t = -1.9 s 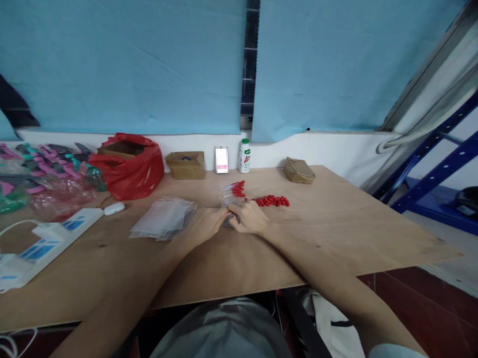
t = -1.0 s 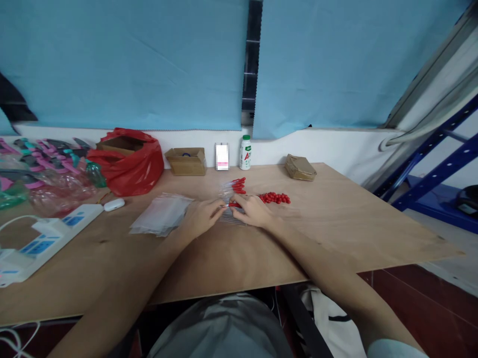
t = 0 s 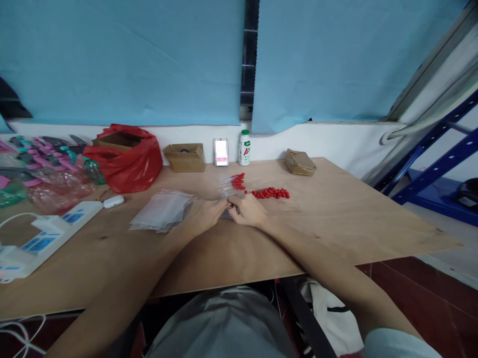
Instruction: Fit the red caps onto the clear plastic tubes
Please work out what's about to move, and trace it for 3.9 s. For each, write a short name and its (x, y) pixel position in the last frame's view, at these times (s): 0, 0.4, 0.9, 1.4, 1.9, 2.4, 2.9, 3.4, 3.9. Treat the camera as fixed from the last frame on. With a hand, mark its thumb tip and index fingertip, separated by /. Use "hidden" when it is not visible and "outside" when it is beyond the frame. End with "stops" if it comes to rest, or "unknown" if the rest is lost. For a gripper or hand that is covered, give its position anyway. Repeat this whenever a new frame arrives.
red cap: hidden hidden (231, 200) (230, 202) (231, 199) (254, 180) (277, 171) (291, 182) (290, 193)
left hand: (224, 207)/(225, 207) (222, 205)/(224, 206) (224, 203)/(222, 206) (226, 206)/(225, 206) (221, 202)/(220, 209) (218, 195)/(218, 204) (229, 204)/(230, 205) stops
right hand: (232, 208)/(230, 209) (230, 204)/(229, 206) (231, 202)/(227, 200) (232, 207)/(230, 206) (230, 200)/(231, 206) (249, 175)/(249, 184) (272, 174)/(272, 171) (291, 186)/(291, 185) (291, 192)/(294, 194)

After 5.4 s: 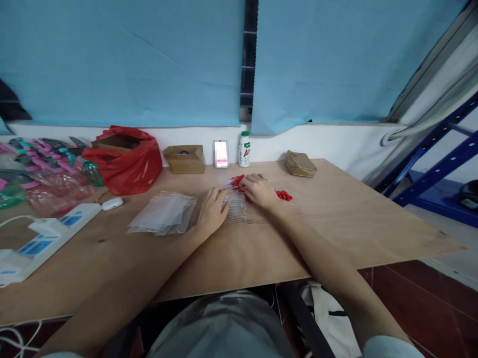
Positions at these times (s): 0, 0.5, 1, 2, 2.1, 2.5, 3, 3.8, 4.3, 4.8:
left hand: (229, 200)/(232, 193) (227, 201)/(227, 204) (226, 205)/(224, 208) (229, 206)/(228, 210) (229, 206)/(229, 211) (229, 204)/(229, 205) stops
right hand: (244, 188)/(241, 188) (234, 200)/(233, 197) (232, 206)/(232, 204) (233, 206)/(231, 205) (234, 207)/(231, 206) (235, 203)/(233, 201) (234, 204)/(233, 203) (239, 207)/(237, 209) (236, 201)/(234, 200) (236, 205)/(234, 204)

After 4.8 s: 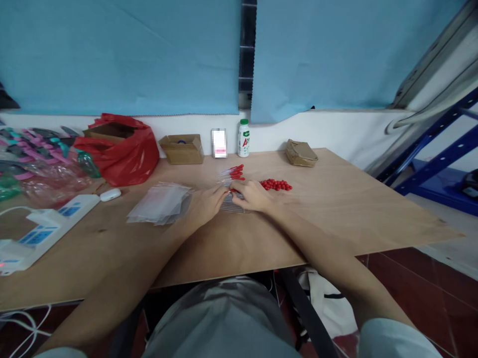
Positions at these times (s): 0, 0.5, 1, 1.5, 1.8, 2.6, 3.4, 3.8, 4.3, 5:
red cap: hidden hidden (233, 189) (232, 191) (231, 192) (235, 184) (267, 167) (256, 179) (255, 183) hidden
left hand: (226, 194)/(227, 195) (225, 195)/(228, 195) (225, 192)/(225, 191) (227, 194)/(227, 195) (226, 195)/(226, 196) (222, 187)/(221, 191) (229, 192)/(229, 193) (235, 196)/(236, 196) (236, 198)/(237, 197) (233, 194)/(234, 195)
right hand: (234, 195)/(232, 195) (235, 196)/(231, 197) (233, 192)/(231, 191) (233, 195)/(232, 195) (233, 196)/(233, 197) (233, 182)/(237, 191) (263, 166)/(263, 163) (254, 180)/(253, 177) (253, 186)/(255, 184) (244, 182)/(242, 182)

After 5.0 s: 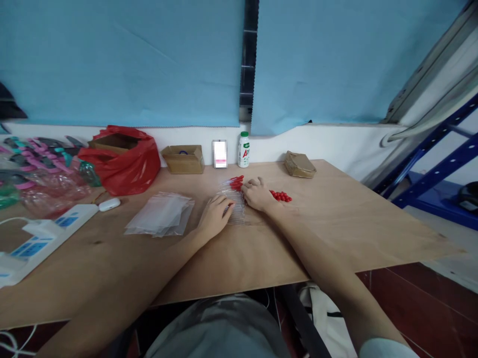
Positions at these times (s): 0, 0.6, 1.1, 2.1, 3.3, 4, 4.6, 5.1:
left hand: (233, 205)/(235, 207) (225, 199)/(225, 188) (225, 203)/(227, 205) (226, 208)/(225, 211) (227, 210)/(226, 212) (225, 206)/(224, 207) (226, 208)/(226, 210) (227, 209)/(229, 210)
right hand: (244, 193)/(243, 192) (237, 195)/(235, 195) (234, 202)/(231, 200) (232, 209)/(232, 207) (231, 212)/(232, 210) (231, 208)/(232, 204) (231, 210)/(231, 208) (233, 211)/(232, 211)

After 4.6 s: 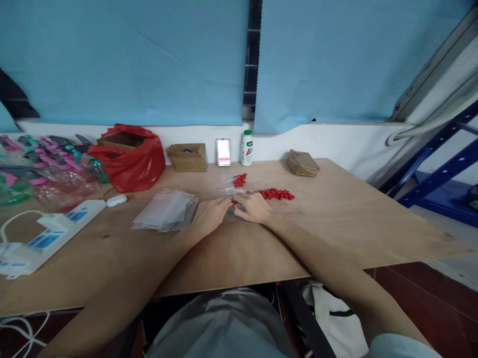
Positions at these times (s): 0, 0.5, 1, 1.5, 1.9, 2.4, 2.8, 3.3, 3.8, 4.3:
left hand: (229, 205)/(230, 207) (230, 206)/(232, 207) (231, 206)/(232, 208) (231, 204)/(229, 204) (232, 206)/(231, 206) (228, 203)/(226, 205) (229, 205)/(229, 205) (229, 198)/(231, 201) stops
right hand: (234, 207)/(235, 205) (236, 208)/(235, 209) (237, 208)/(236, 208) (235, 204)/(235, 204) (238, 207)/(236, 208) (237, 204)/(232, 203) (234, 204)/(235, 206) (235, 193)/(241, 203) (237, 184)/(244, 196) (263, 165)/(258, 176)

